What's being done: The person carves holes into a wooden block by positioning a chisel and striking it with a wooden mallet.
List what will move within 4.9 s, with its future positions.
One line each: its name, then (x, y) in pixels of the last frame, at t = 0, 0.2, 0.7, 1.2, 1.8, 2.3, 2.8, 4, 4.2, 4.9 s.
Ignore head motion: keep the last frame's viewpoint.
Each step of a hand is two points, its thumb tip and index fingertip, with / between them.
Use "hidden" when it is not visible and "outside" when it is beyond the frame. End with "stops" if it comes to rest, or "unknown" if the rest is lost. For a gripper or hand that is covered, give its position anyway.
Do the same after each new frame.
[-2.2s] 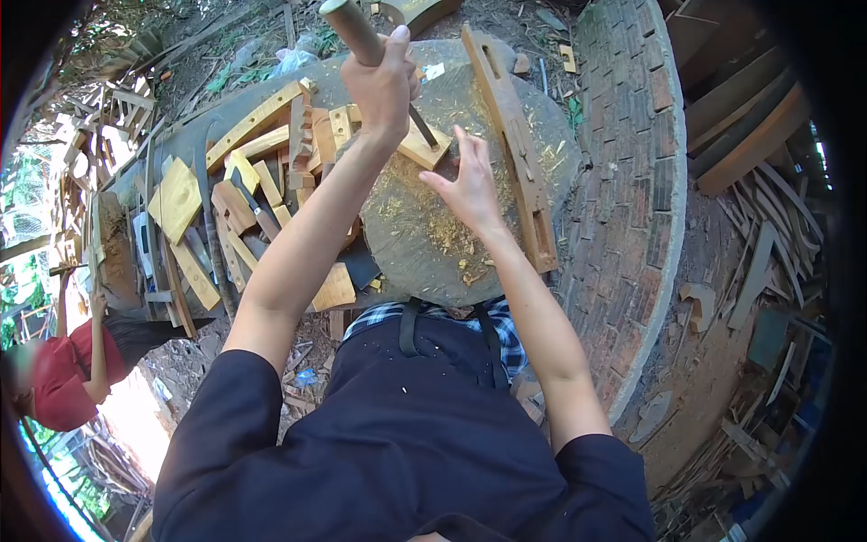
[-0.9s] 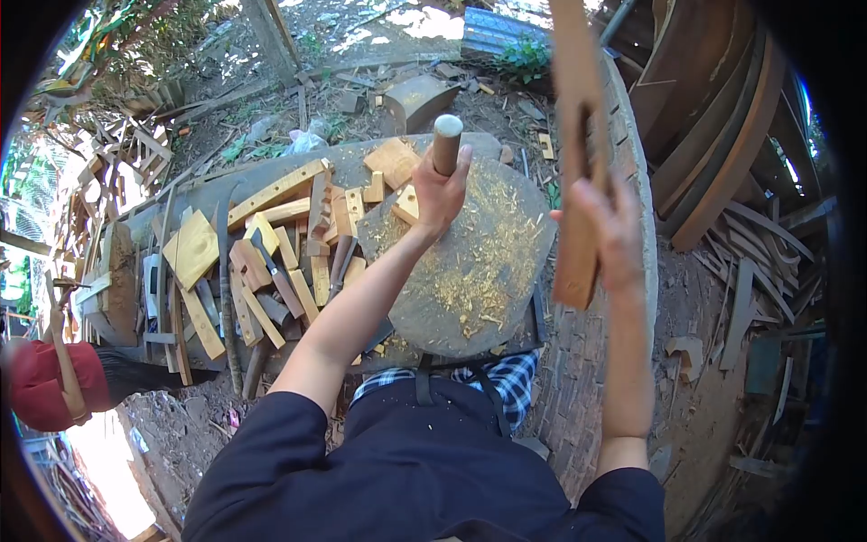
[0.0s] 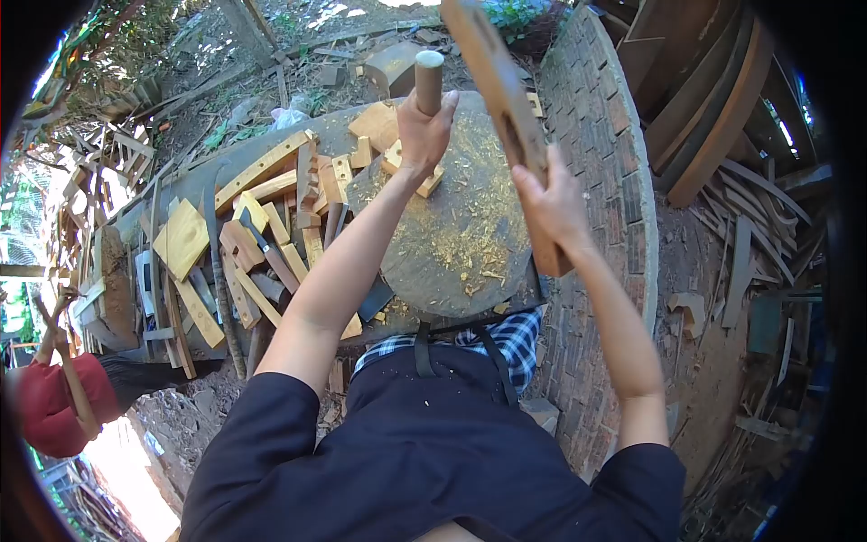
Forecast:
wooden-handled chisel: (428, 100) (420, 97) (393, 89) (392, 111) (324, 129) (349, 113) (368, 98) (425, 97) (427, 96) (422, 78)
long slotted wooden mallet: (516, 129) (490, 172) (487, 167) (487, 167) (487, 167) (487, 167) (487, 167) (597, 74) (507, 98) (498, 160)
small yellow wooden block with holes: (412, 169) (412, 169) (415, 160) (409, 157) (402, 165) (425, 171) (425, 171) (428, 187) stops
left hand: (453, 94)/(442, 106) (448, 92)/(436, 102) (418, 75)/(407, 84) (407, 87)/(398, 97) (315, 84)/(315, 104) (348, 77)/(347, 95) (379, 64)/(373, 86) (448, 82)/(437, 101) (452, 82)/(441, 100) (449, 71)/(438, 87)
right hand: (515, 174)/(537, 155) (492, 210)/(516, 190) (418, 190)/(436, 166) (417, 189)/(436, 165) (419, 168)/(396, 135) (416, 194)/(442, 168) (415, 196)/(439, 168) (584, 78)/(605, 55) (543, 159)/(552, 100) (497, 189)/(521, 144)

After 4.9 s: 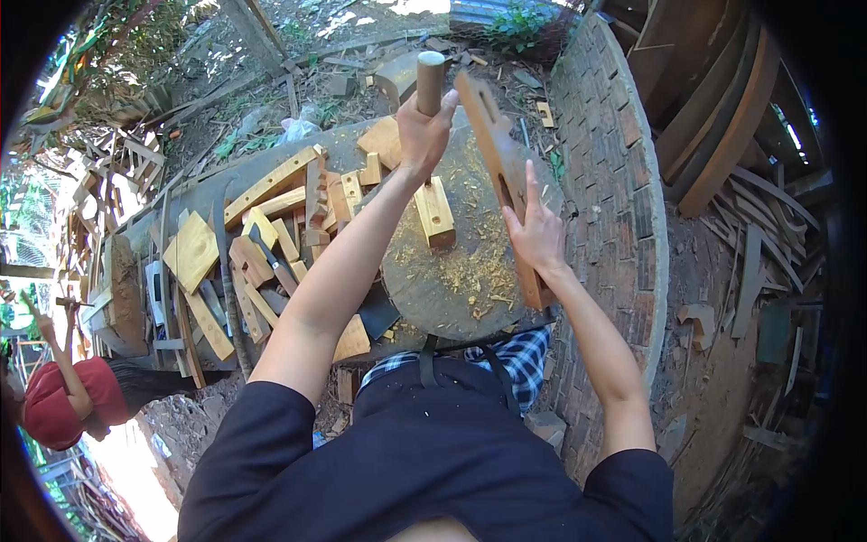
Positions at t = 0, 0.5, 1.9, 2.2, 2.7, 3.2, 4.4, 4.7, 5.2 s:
wooden-handled chisel: (428, 100) (432, 93) (393, 102) (385, 106) (396, 102) (410, 102) stops
long slotted wooden mallet: (507, 183) (507, 189) (507, 189) (507, 189) (507, 189) (507, 189) (542, 118) (519, 161) (504, 182)
small yellow wooden block with holes: (433, 211) (430, 206) (436, 180) (434, 179) (433, 179) (441, 179) (441, 179) (441, 179) (435, 185)
left hand: (456, 92)/(445, 109) (456, 87)/(444, 99) (417, 72)/(405, 104) (406, 69)/(397, 104) (418, 70)/(408, 104) (434, 88)/(428, 109) (437, 96)/(430, 113) stops
right hand: (505, 213)/(530, 166) (420, 222)/(446, 179) (453, 184)/(437, 160) (453, 185)/(438, 159) (453, 183)/(438, 159) (459, 177)/(471, 145) (559, 95)/(598, 16) (515, 185)/(537, 146) (430, 199)/(434, 154)

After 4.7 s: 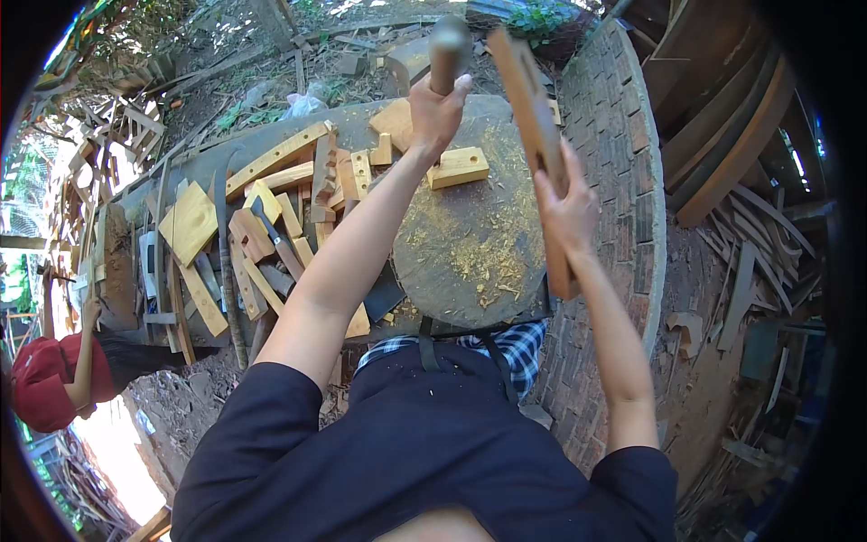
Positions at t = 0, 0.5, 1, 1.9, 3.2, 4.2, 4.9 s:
wooden-handled chisel: (442, 81) (443, 88) (407, 104) (364, 120) (423, 88) (455, 88) (467, 94)
long slotted wooden mallet: (543, 156) (527, 174) (527, 174) (527, 174) (527, 174) (518, 165) (656, 150)
small yellow wooden block with holes: (458, 168) (454, 170) (450, 169) (451, 189) (450, 184) (443, 177) (443, 177)
left hand: (468, 77)/(458, 94) (470, 81)/(460, 93) (420, 74)/(413, 81) (355, 79)/(356, 102) (440, 67)/(441, 81) (471, 71)/(463, 86) (491, 82)/(481, 94)
right hand: (536, 179)/(560, 143) (447, 184)/(455, 140) (442, 190)/(449, 152) (437, 220)/(455, 148) (417, 204)/(477, 159) (532, 215)/(553, 201) (617, 116)/(627, 74)

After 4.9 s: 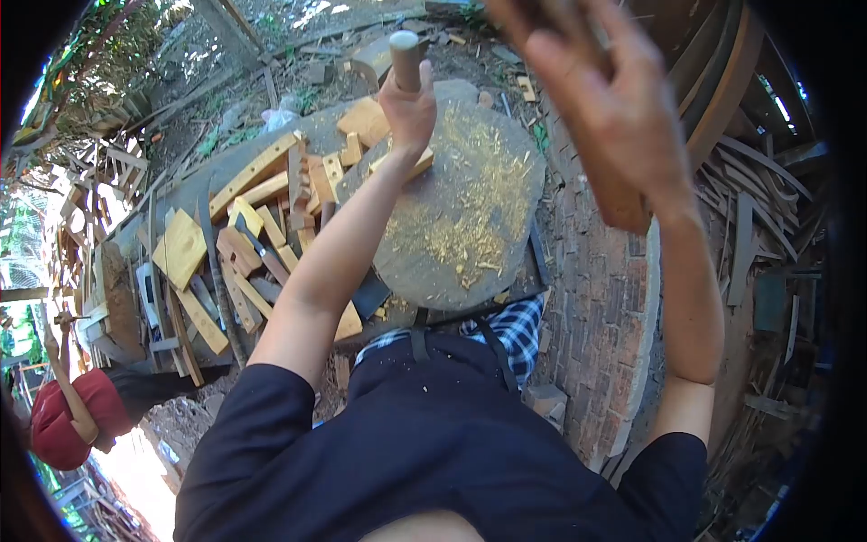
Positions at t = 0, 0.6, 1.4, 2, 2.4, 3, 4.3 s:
wooden-handled chisel: (408, 79) (402, 77) (350, 92) (383, 60) (350, 110) (320, 107) (427, 102)
long slotted wooden mallet: (583, 81) (490, 150) (487, 161) stops
left hand: (429, 62)/(422, 77) (422, 58)/(419, 73) (356, 63)/(363, 83) (396, 42)/(394, 56) (341, 69)/(343, 87) (305, 68)/(322, 95) (465, 90)/(449, 91)
right hand: (528, 56)/(535, 14) (495, 174)/(514, 143) (393, 186)/(434, 135) (400, 188)/(441, 138) (402, 196)/(442, 142) (441, 185)/(413, 157) (444, 185)/(414, 154)

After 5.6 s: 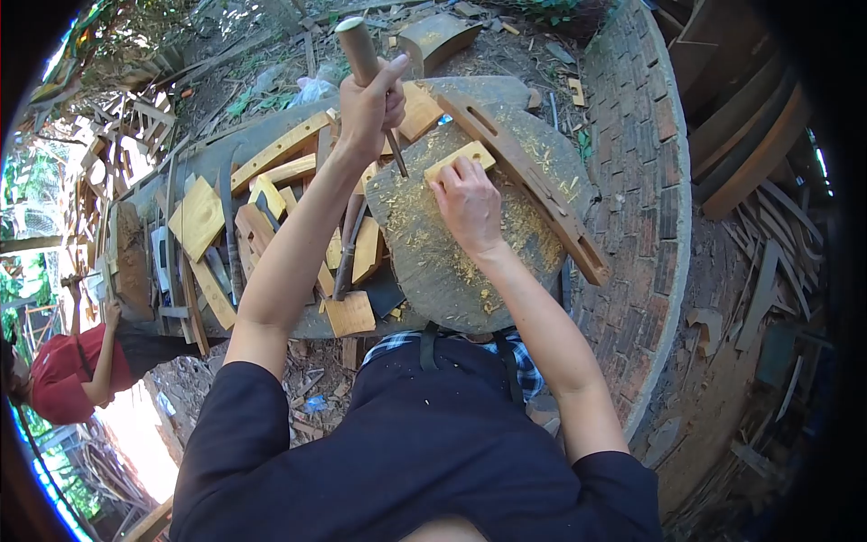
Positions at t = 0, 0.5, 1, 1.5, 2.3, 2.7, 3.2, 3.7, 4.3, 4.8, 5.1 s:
wooden-handled chisel: (371, 87) (381, 87) (408, 89) (472, 94) (465, 100) (466, 100) (476, 105) (460, 95) (338, 139) (358, 120) (381, 98)
long slotted wooden mallet: (530, 180) (530, 180) (530, 180) (537, 193) (671, 95) (629, 151) (536, 190) (532, 183) stops
small yellow wooden block with holes: (458, 165) (457, 167) (460, 171) (460, 171) (460, 171) (460, 171) (460, 171) (458, 176) (440, 187) stops
left hand: (403, 60)/(384, 84) (414, 64)/(396, 88) (442, 64)/(427, 89) (515, 92)/(489, 106) (507, 99)/(479, 118) (508, 100)/(483, 115) (520, 115)/(497, 126) (501, 100)/(480, 112) (290, 107)/(314, 122) (344, 76)/(349, 97) (401, 68)/(387, 84)
right hand: (434, 188)/(445, 181) (443, 175)/(449, 170) (498, 231)/(495, 215) (499, 183)/(510, 161) (685, 131)/(704, 82) (618, 170)/(640, 89) (527, 200)/(551, 164) (449, 193)/(458, 152) (432, 213)/(465, 171) stops

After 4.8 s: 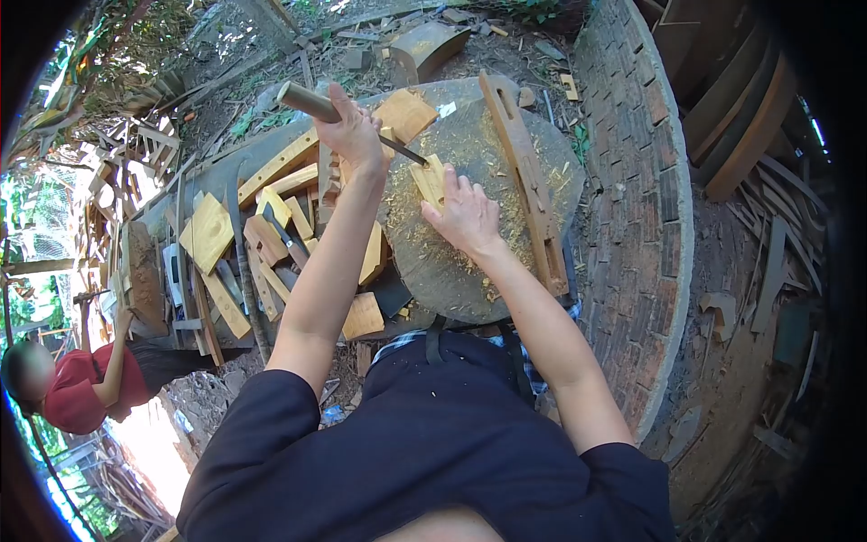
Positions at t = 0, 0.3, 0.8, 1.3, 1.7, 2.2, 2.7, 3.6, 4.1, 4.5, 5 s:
wooden-handled chisel: (349, 122) (368, 100) (392, 82) (389, 79) (411, 77) (411, 80) (414, 88) (378, 129) (318, 129) (343, 112) (389, 90)
long slotted wooden mallet: (528, 176) (528, 176) (528, 176) (524, 169) (548, 145) (549, 87) (504, 152) stops
small yellow wooden block with holes: (432, 183) (432, 183) (431, 182) (431, 182) (431, 182) (431, 182) (431, 182) (433, 175) (428, 168) (441, 173) (440, 162)
left hand: (333, 83)/(340, 102) (383, 71)/(373, 87) (410, 60)/(403, 77) (411, 63)/(403, 69) (433, 61)/(421, 61) (436, 72)/(426, 71) (439, 65)/(430, 81) (379, 90)/(376, 108) (317, 89)/(316, 115) (342, 70)/(343, 99) (403, 52)/(400, 82)
right hand: (427, 209)/(452, 167) (427, 209)/(451, 166) (444, 178)/(486, 135) (534, 253)/(560, 234) (572, 233)/(573, 218) (576, 150)/(589, 123) (492, 211)/(524, 169) (428, 191)/(451, 158) (441, 194)/(436, 156) (462, 173)/(432, 159) (454, 147)/(424, 141)

